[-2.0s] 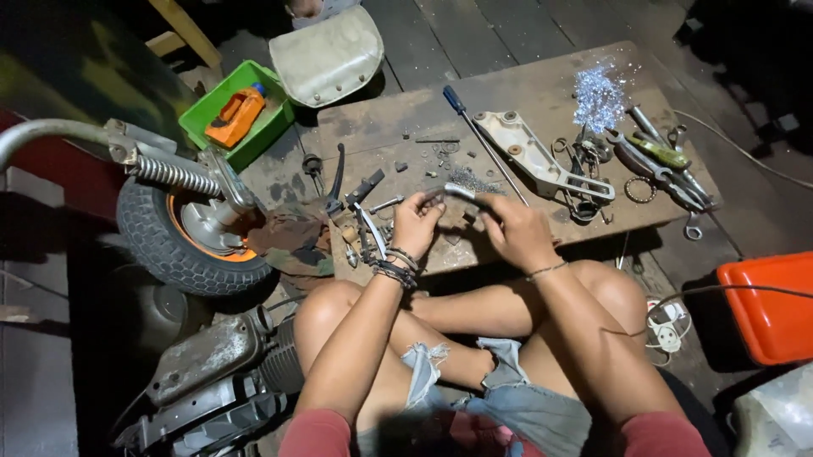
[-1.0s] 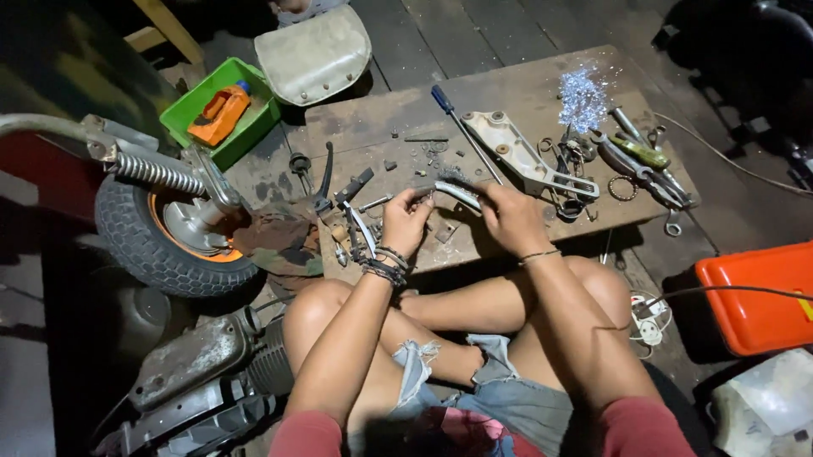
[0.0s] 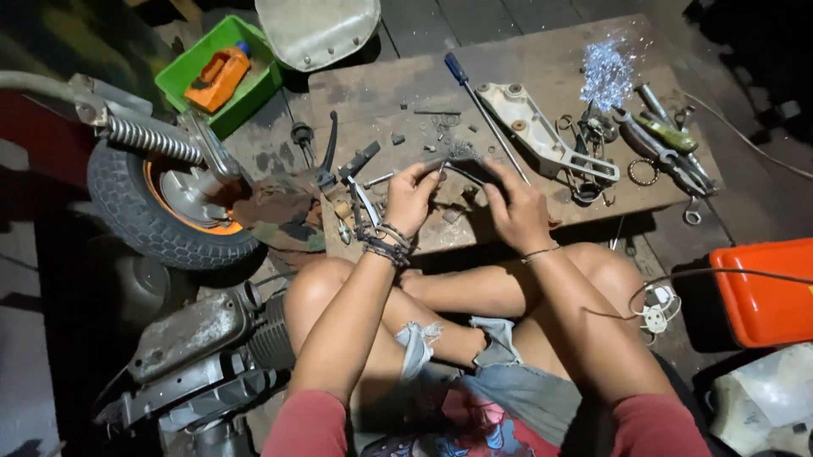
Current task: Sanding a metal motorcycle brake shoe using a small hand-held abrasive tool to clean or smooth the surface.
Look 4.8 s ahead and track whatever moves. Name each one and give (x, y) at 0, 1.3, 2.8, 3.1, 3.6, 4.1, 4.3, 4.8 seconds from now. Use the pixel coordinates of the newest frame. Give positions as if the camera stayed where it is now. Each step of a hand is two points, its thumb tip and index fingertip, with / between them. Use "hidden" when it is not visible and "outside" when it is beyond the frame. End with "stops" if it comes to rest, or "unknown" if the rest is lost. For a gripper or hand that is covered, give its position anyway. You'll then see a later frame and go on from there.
small dark abrasive piece: (433, 166) (434, 168) (444, 182) (434, 169) (444, 178) (435, 175) (446, 181) (449, 182)
left hand: (438, 175)/(442, 167) (447, 185)/(441, 166) (458, 192)/(455, 179) (443, 177)/(440, 164) (455, 186)/(454, 176) (445, 181)/(444, 174) (455, 189)/(456, 180) (459, 192)/(459, 181)
right hand: (490, 186)/(485, 162) (495, 183)/(484, 163) (478, 192)/(475, 178) (482, 188)/(479, 176) (480, 190)/(472, 166) stops

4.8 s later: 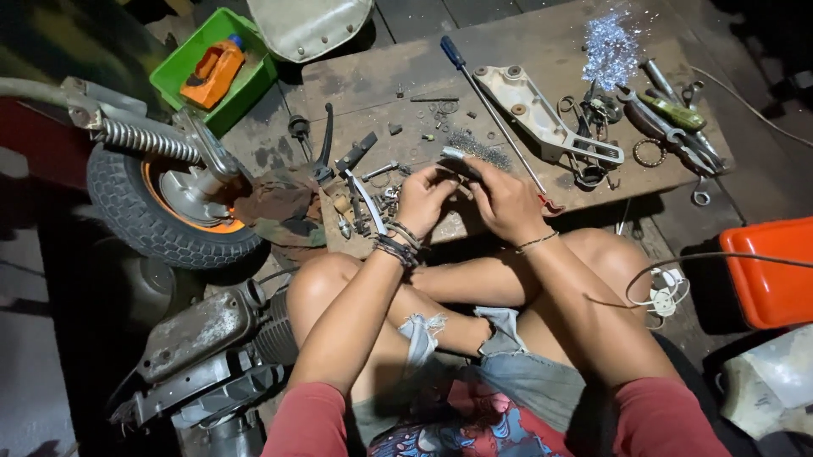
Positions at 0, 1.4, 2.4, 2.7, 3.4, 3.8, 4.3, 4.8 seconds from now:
left hand: (456, 185)/(456, 174) (447, 184)/(451, 172) (446, 184)/(452, 177) (434, 178)/(437, 170) (436, 179)/(439, 171) (437, 180)/(438, 172) (449, 186)/(450, 176) (452, 193)/(452, 183)

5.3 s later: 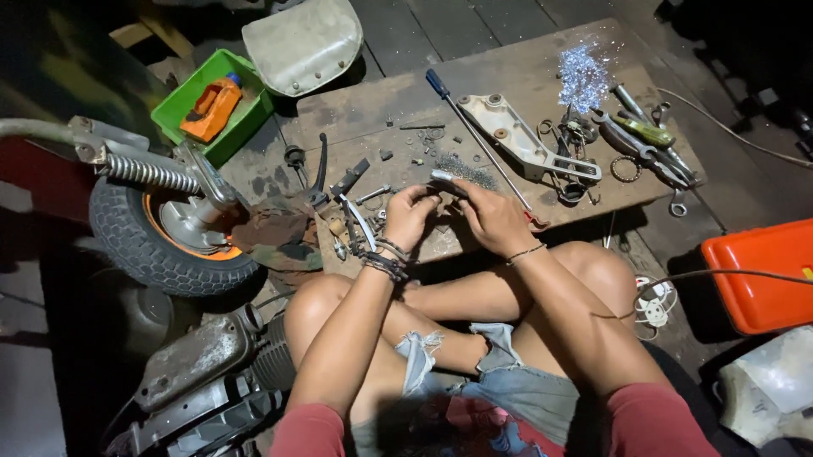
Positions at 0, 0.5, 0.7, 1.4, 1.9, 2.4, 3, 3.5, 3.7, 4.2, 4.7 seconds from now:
left hand: (436, 201)/(435, 192) (446, 207)/(444, 196) (445, 202)/(445, 194) (450, 208)/(450, 202) (440, 202)/(441, 194) (434, 198)/(434, 191) (442, 202)/(442, 196) (447, 205)/(445, 196) (438, 194)/(436, 185) (445, 196)/(443, 195) (430, 189)/(430, 191)
right hand: (464, 205)/(455, 182) (464, 206)/(455, 184) (466, 204)/(459, 182) (464, 206)/(456, 184) (462, 207)/(455, 184) (462, 208)/(455, 184) (462, 206)/(456, 183) (466, 205)/(461, 182) (469, 202)/(465, 181) (468, 200)/(464, 186) (467, 203)/(471, 195)

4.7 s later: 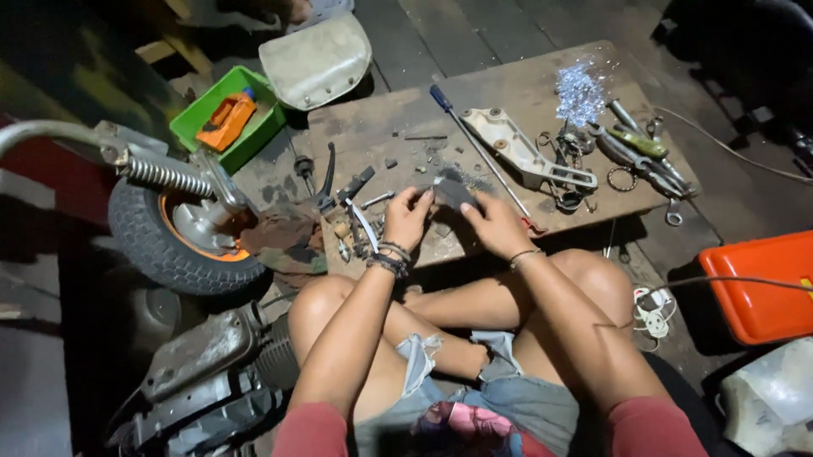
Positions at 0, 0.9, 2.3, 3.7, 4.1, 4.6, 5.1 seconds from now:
left hand: (429, 196)/(429, 198) (447, 204)/(441, 194) (448, 204)/(441, 190) (446, 208)/(444, 200) (446, 207)/(443, 199) (445, 202)/(440, 192) (434, 191)/(429, 186)
right hand: (464, 209)/(469, 202) (461, 208)/(459, 192) (469, 204)/(456, 178) (466, 204)/(456, 174) (469, 203)/(460, 173) stops

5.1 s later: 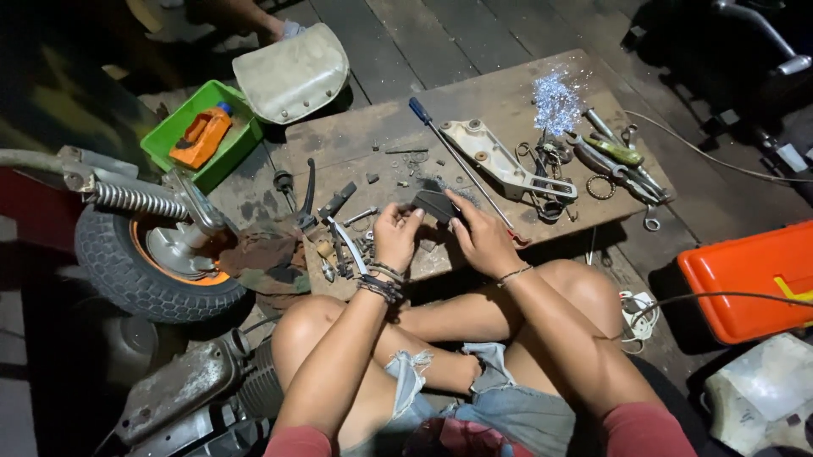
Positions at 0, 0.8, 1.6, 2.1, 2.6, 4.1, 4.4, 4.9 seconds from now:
small dark abrasive piece: (406, 209) (414, 212) (418, 216) (422, 221) (422, 222) (400, 203) (400, 202) (412, 206)
left hand: (421, 211)/(414, 205) (427, 217)/(420, 211) (439, 225)/(422, 211) (440, 229)/(430, 214) (436, 226)/(430, 216) (410, 207)/(410, 200) (411, 204)/(409, 201) (420, 209)/(418, 208)

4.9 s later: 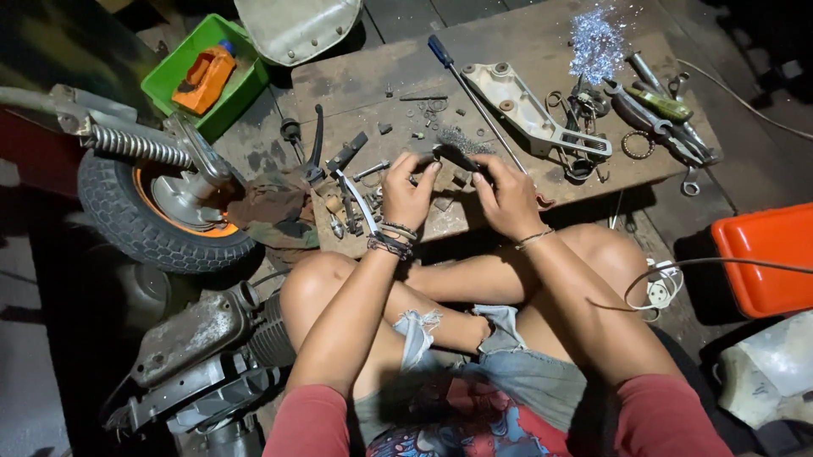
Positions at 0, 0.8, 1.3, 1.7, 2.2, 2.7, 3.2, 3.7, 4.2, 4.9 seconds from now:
small dark abrasive piece: (427, 160) (426, 167) (439, 175) (441, 175) (445, 175) (433, 169) (432, 169) (430, 165) (428, 166) (402, 149)
left hand: (435, 164)/(433, 163) (438, 171)/(433, 175) (451, 181)/(450, 178) (453, 183)/(453, 177) (455, 183)/(455, 177) (443, 173)/(441, 169) (443, 174)/(442, 169) (438, 171)/(440, 163) (437, 170)/(437, 167) (410, 154)/(410, 148)

